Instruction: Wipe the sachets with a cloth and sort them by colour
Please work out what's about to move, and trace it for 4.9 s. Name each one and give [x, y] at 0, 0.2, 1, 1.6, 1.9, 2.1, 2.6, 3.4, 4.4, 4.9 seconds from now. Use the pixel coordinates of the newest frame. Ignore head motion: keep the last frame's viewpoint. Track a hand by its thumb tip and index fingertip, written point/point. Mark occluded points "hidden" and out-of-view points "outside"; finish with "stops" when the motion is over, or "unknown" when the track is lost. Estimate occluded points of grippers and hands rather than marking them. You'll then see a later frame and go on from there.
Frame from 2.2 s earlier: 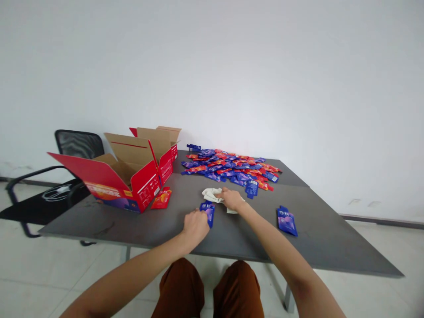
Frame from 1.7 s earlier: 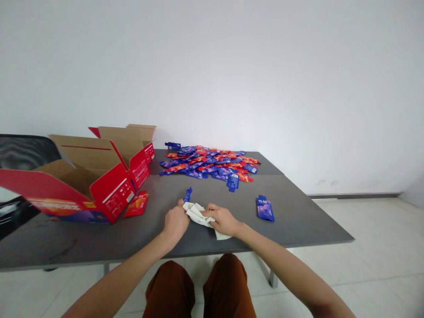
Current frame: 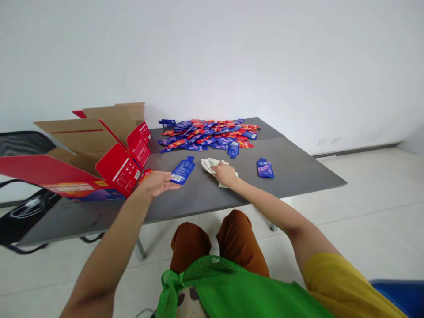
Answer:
white cloth: [212, 167] [218, 172] [227, 177] [233, 181] [234, 180] [233, 179] [196, 177] [192, 191] [193, 176] [190, 189]
blue sachet: hidden [187, 160] [263, 166] [256, 173] stops
blue sachet: [233, 149] [233, 149] [233, 149] [233, 149] [229, 158] [217, 168] [200, 189] [201, 174] [203, 192] [201, 176]
right hand: [215, 173]/[211, 170] [220, 179]/[217, 176] [224, 193]/[217, 183] [225, 196]/[225, 181] [229, 194]/[229, 179] [236, 188]/[231, 182] [209, 183]/[199, 179] [201, 197]/[192, 189] [194, 182]/[188, 173] [197, 203]/[188, 186]

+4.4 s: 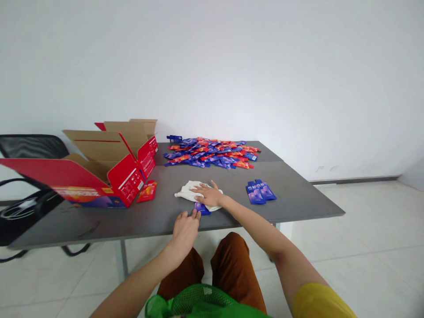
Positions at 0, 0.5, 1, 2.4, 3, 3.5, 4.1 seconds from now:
white cloth: [194, 192] [191, 204] [195, 199] [224, 190] [193, 199] [194, 200] [197, 203]
blue sachet: [202, 208] [201, 192] [205, 188] [206, 198] [210, 193] [203, 190] [206, 193]
left hand: [191, 220]/[199, 213] [169, 249]/[194, 219] [178, 234]/[199, 214] [213, 209]/[206, 201] [202, 200]/[203, 196] [200, 207]/[201, 203] [202, 209]/[201, 204]
right hand: [195, 197]/[190, 188] [196, 219]/[189, 201] [195, 212]/[187, 201] [229, 186]/[226, 184] [194, 200]/[192, 191] [195, 203]/[193, 192] [197, 204]/[196, 194]

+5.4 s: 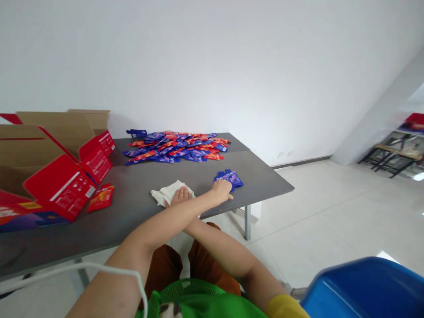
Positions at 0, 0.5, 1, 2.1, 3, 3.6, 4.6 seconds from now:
white cloth: [170, 193] [173, 196] [183, 191] [184, 189] [161, 192] [163, 195] [164, 185]
red sachet: hidden [141, 156] [141, 156] [157, 172] [155, 207] hidden [162, 200]
left hand: [233, 196]/[227, 189] [154, 173]/[159, 171] [138, 167]/[141, 165] [155, 175]/[163, 171] [155, 216]/[167, 211] [141, 229]/[164, 214] [155, 205]/[157, 204]
right hand: [167, 201]/[179, 189] [165, 201]/[177, 189] [176, 193]/[183, 183] [178, 191]/[182, 184] [155, 201]/[149, 193] [155, 200]/[146, 196] [165, 190]/[159, 188]

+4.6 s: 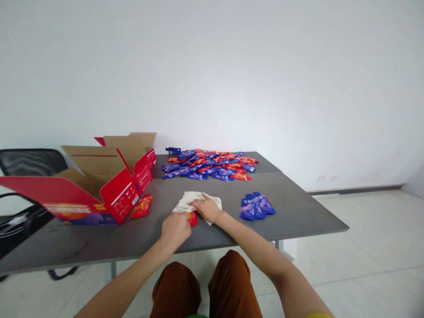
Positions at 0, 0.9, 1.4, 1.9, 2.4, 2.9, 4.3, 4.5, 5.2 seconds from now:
white cloth: [193, 202] [194, 207] [197, 216] [194, 215] [211, 199] [213, 200] [214, 199] [215, 200] [211, 208]
red sachet: [192, 218] [188, 223] hidden hidden hidden [144, 198] [141, 204] stops
blue sachet: [171, 175] [171, 175] [171, 175] [171, 175] [171, 175] [171, 175] [170, 181] [176, 184] [188, 216]
left hand: [185, 222]/[186, 221] [190, 218]/[193, 214] [190, 212]/[195, 211] [191, 212]/[194, 209] [135, 196]/[131, 186] [156, 208]/[155, 205] [178, 183]/[180, 180] [177, 194]/[184, 188] [173, 245]/[187, 234]
right hand: [194, 208]/[189, 204] [188, 213]/[187, 205] [189, 222]/[184, 209] [189, 221]/[183, 209] [206, 204]/[203, 194] [208, 205]/[205, 194] [208, 204]/[206, 195] [208, 205]/[207, 195] [209, 199]/[206, 196]

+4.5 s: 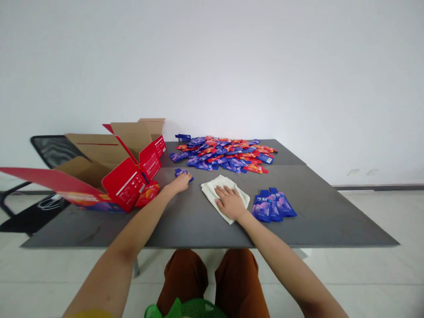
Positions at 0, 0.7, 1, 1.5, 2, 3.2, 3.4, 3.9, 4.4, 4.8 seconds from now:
white cloth: [224, 195] [219, 205] [202, 219] [194, 215] [199, 206] [207, 215] [203, 208] [212, 200] [206, 209] [211, 211]
blue sachet: [184, 175] [193, 212] [198, 198] [195, 197] [189, 220] [195, 224] [194, 222] [198, 216] [192, 224] [186, 198]
left hand: [185, 185]/[193, 179] [178, 240]/[192, 229] [181, 238]/[192, 228] [186, 238]/[194, 228] [189, 236]/[199, 224] [196, 214]/[201, 213] [195, 216]/[200, 212] [192, 215]/[198, 211] [190, 219]/[196, 214] [174, 201]/[178, 188]
right hand: [217, 200]/[215, 189] [217, 195]/[214, 190] [192, 221]/[188, 213] [190, 221]/[182, 217] [193, 209]/[186, 205] [198, 211]/[194, 203] [198, 209]/[194, 201] [203, 199]/[206, 189] [198, 203]/[210, 195] [197, 217]/[208, 197]

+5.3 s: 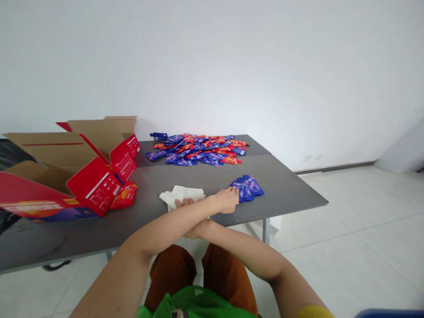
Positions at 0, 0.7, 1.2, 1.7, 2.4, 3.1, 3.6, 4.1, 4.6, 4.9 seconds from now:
white cloth: [194, 201] [196, 203] [203, 199] [197, 186] [185, 189] [178, 201] [194, 185] [178, 201] [181, 187] [170, 202]
blue sachet: [187, 162] [187, 162] [196, 164] [178, 198] [174, 204] [176, 202] [176, 201] [171, 199] [175, 205] [170, 210]
left hand: [237, 197]/[241, 192] [208, 156]/[210, 153] [200, 161]/[206, 157] [162, 213]/[165, 204] [157, 224]/[165, 216] unknown

